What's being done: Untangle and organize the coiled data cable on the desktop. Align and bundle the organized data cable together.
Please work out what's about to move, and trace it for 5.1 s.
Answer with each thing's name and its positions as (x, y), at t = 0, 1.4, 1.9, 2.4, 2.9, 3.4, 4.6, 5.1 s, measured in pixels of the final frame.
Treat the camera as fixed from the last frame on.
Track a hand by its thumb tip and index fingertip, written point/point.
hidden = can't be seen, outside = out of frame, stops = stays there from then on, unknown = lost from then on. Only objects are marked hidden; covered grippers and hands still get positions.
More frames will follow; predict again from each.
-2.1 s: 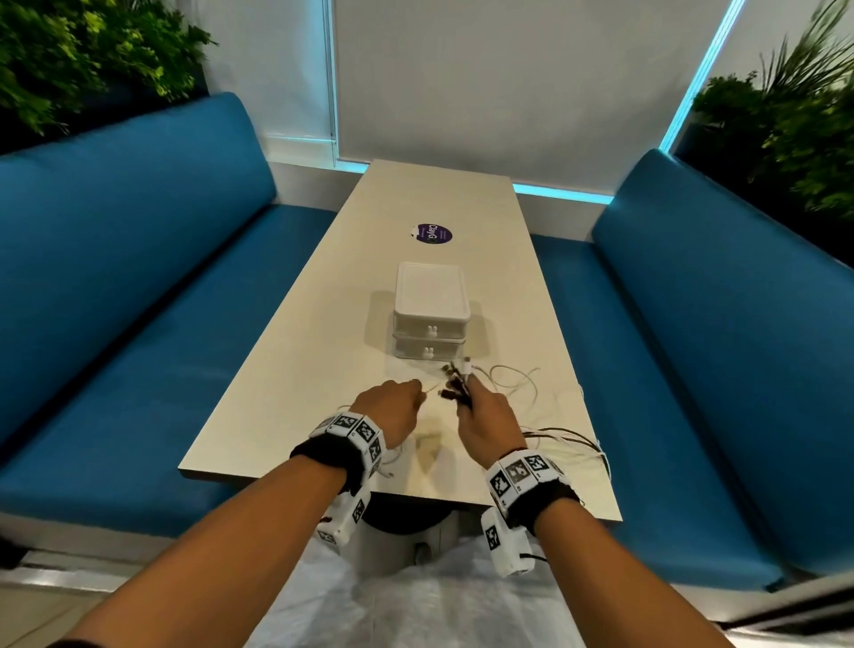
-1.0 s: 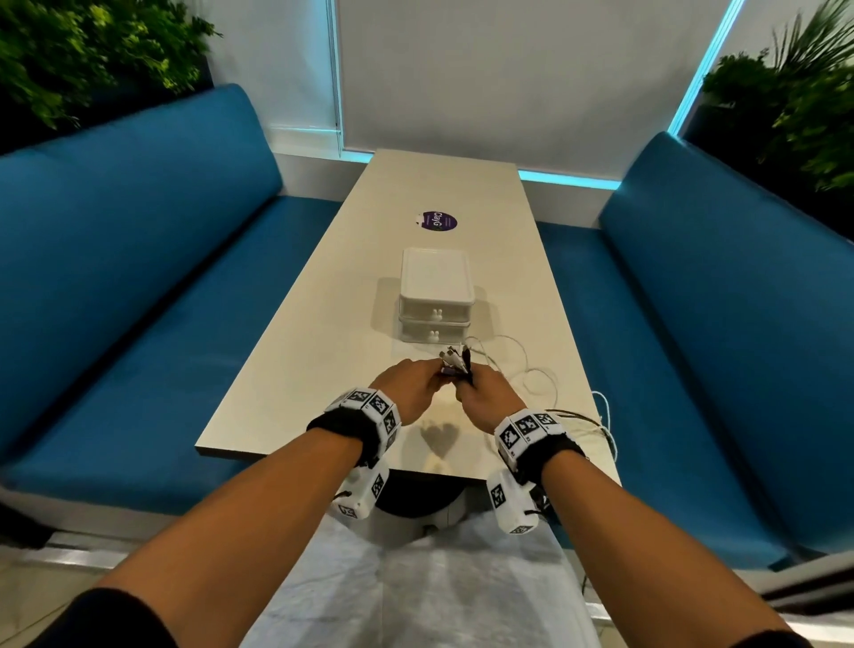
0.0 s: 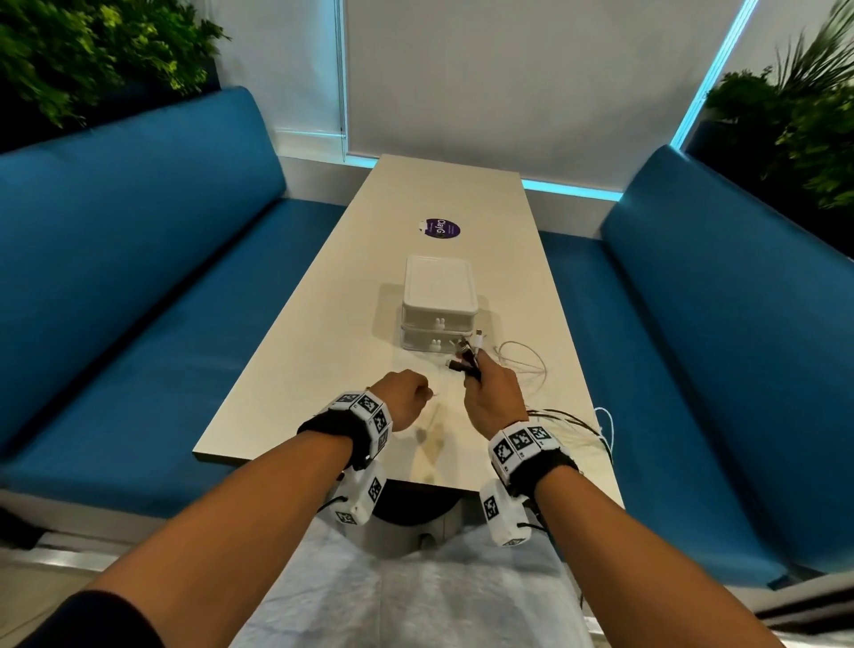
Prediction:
bundle of black and white data cables: (470, 363) (472, 377) (484, 381) (484, 372) (473, 366) (462, 372) (428, 422) (426, 415)
left hand: (427, 389)/(421, 407) (450, 387)/(449, 399) (423, 369)/(433, 362) (455, 374)/(469, 347) (475, 361)/(473, 347) (459, 358)/(445, 369) (421, 395)/(399, 411) (424, 388)/(393, 414)
right hand: (473, 378)/(463, 361) (479, 396)/(464, 388) (490, 401)/(480, 392) (487, 390)/(475, 380) (455, 395)/(442, 396) (433, 401)/(428, 409) (417, 432)/(426, 429) (426, 420)/(435, 431)

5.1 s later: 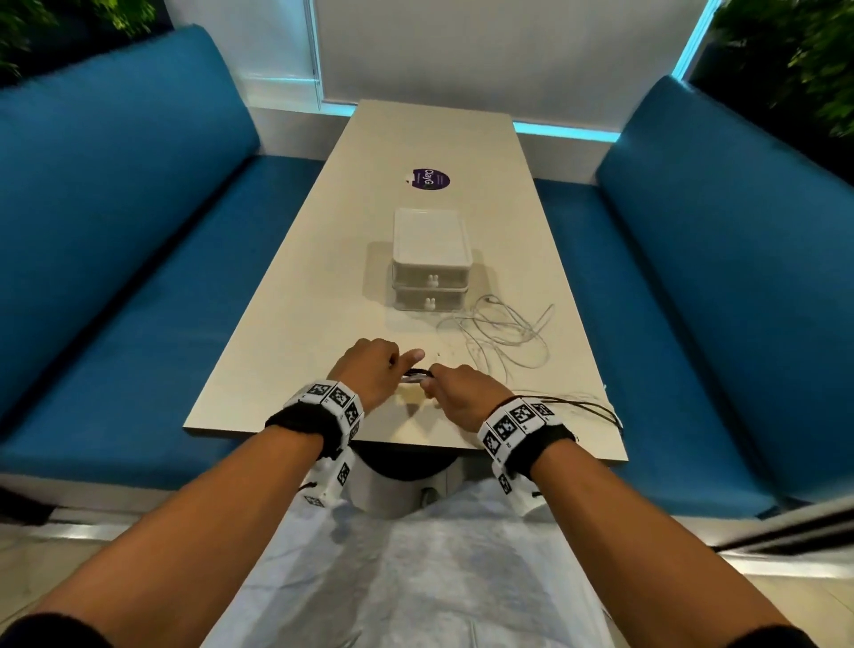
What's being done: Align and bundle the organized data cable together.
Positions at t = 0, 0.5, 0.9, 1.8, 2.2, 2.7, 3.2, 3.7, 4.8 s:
bundle of black and white data cables: (424, 377) (440, 341) (425, 335) (412, 343) (435, 356) (417, 332) (417, 338) (434, 352) (442, 354)
left hand: (421, 349)/(390, 378) (388, 302)/(373, 330) (430, 307)/(420, 346) (325, 223)/(317, 247) (375, 379)/(358, 348) (305, 295)/(295, 303) (285, 338)/(283, 342) (287, 338)/(285, 342) (292, 336)/(290, 342)
right hand: (424, 382)/(434, 393) (444, 354)/(450, 370) (422, 355)/(429, 357) (468, 382)/(469, 367) (488, 361)/(481, 355) (499, 381)/(497, 361) (521, 350)/(524, 332) (552, 383)/(561, 351) (560, 366)/(557, 334)

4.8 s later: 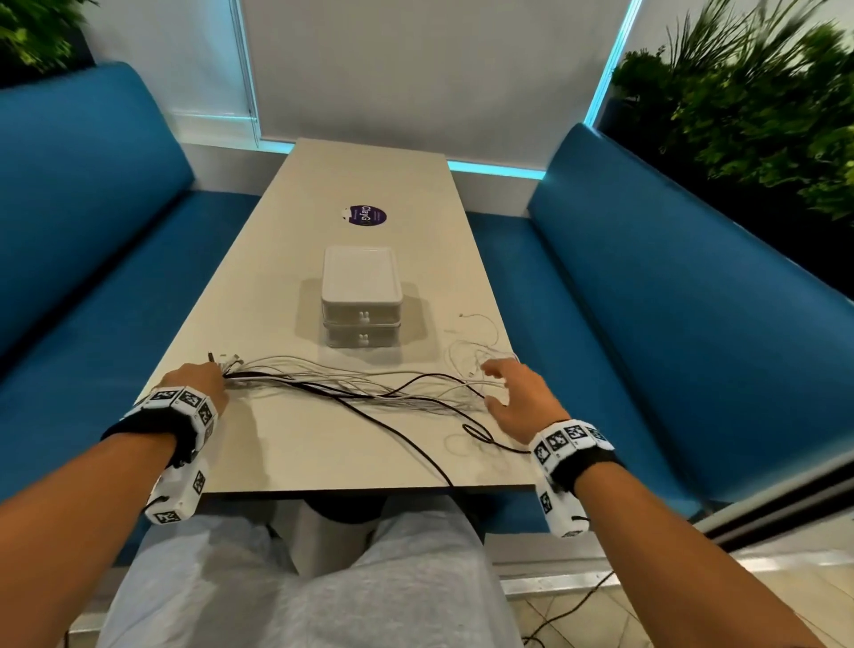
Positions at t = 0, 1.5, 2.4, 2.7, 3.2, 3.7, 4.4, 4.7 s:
bundle of black and white data cables: (374, 391) (379, 394) (367, 399) (365, 397) (387, 381) (386, 385) (358, 385) (391, 397)
right hand: (488, 396)/(485, 364) (547, 407)/(526, 397) (443, 442)/(442, 394) (443, 439)/(433, 389) (559, 381)/(549, 358) (526, 401)/(554, 374) (461, 396)/(462, 375) (557, 409)/(557, 404)

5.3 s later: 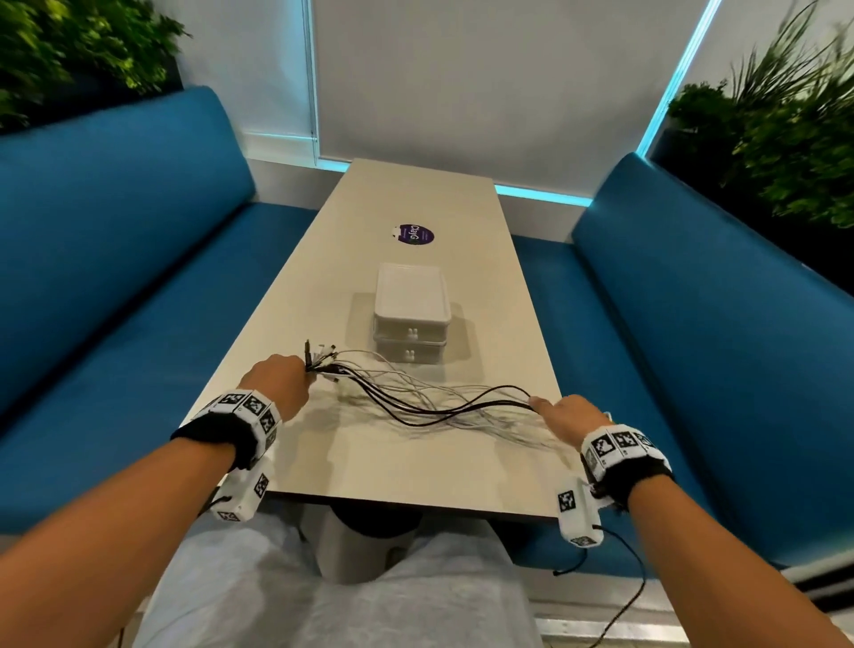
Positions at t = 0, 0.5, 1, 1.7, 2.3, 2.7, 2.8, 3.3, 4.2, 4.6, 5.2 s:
bundle of black and white data cables: (424, 408) (400, 378) (399, 354) (388, 337) (429, 361) (421, 391) (420, 391) (350, 311) (369, 369) (387, 373) (396, 395)
left hand: (310, 373)/(293, 383) (385, 387)/(367, 392) (372, 256)/(368, 289) (158, 143)/(177, 177) (195, 152)/(213, 188) (271, 167)/(280, 204) (283, 171)/(287, 210) (336, 209)/(339, 250) (351, 325)/(330, 362) (383, 392)/(381, 391) (407, 416)/(396, 398)
right hand: (530, 402)/(553, 425) (392, 415)/(412, 336) (395, 405)/(418, 344) (543, 412)/(559, 430) (590, 466)/(626, 471) (586, 478)/(582, 408) (561, 452)/(559, 387) (328, 330)/(341, 301) (409, 356)/(422, 379) (405, 354)/(421, 376) (410, 377)/(421, 391)

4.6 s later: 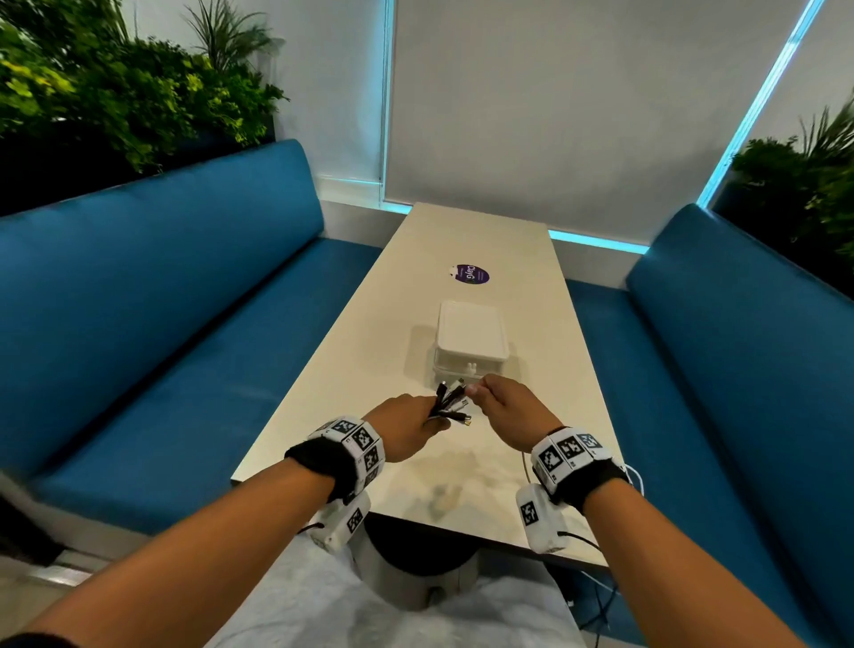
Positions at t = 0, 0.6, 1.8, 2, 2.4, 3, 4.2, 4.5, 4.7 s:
bundle of black and white data cables: (451, 402) (458, 423) (433, 390) (439, 383) (419, 399) (421, 437) (440, 422) (453, 438) (452, 439)
left hand: (447, 420)/(443, 419) (469, 444)/(456, 427) (477, 391)/(455, 399) (464, 380)/(458, 407) (412, 325)/(411, 358) (442, 352)/(419, 383) (457, 405)/(436, 417) (442, 452)/(429, 451) (425, 441)/(427, 441)
right hand: (470, 385)/(483, 408) (473, 408)/(482, 423) (443, 438)/(437, 438) (439, 434)/(440, 424) (459, 438)/(467, 441) (447, 449)/(459, 443) (446, 433)/(456, 449) (459, 443)/(453, 443) (466, 438)/(466, 444)

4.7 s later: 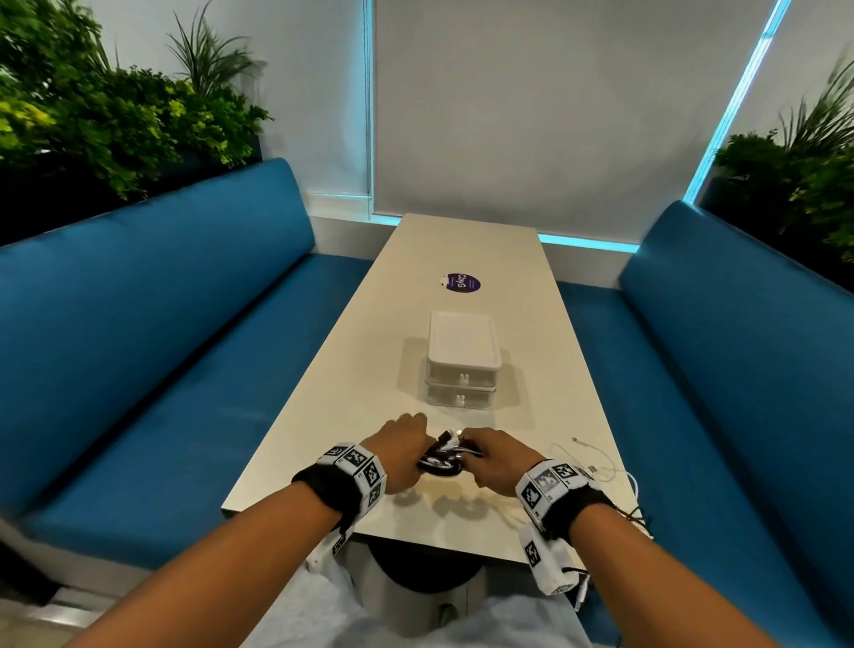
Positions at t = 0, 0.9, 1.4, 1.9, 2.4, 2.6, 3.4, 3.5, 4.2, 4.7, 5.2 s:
bundle of black and white data cables: (446, 454) (450, 445) (448, 454) (445, 399) (408, 393) (412, 391) (403, 392) (405, 398) (412, 402) (422, 374) (416, 385)
left hand: (419, 457)/(421, 458) (418, 443)/(416, 441) (419, 457)/(417, 451) (434, 405)/(422, 419) (403, 392)/(384, 414) (427, 402)/(404, 422) (364, 328)/(371, 350) (366, 324)/(364, 345) (397, 324)/(399, 357) (442, 337)/(442, 362) (409, 320)/(417, 352)
right hand: (460, 452)/(460, 459) (432, 473)/(450, 398) (429, 477)/(444, 446) (466, 427)/(476, 432) (454, 428)/(464, 436) (452, 423)/(461, 436) (479, 459)/(495, 463) (502, 464)/(515, 471) (500, 456)/(517, 421) (425, 424)/(425, 434) (432, 432)/(441, 437)

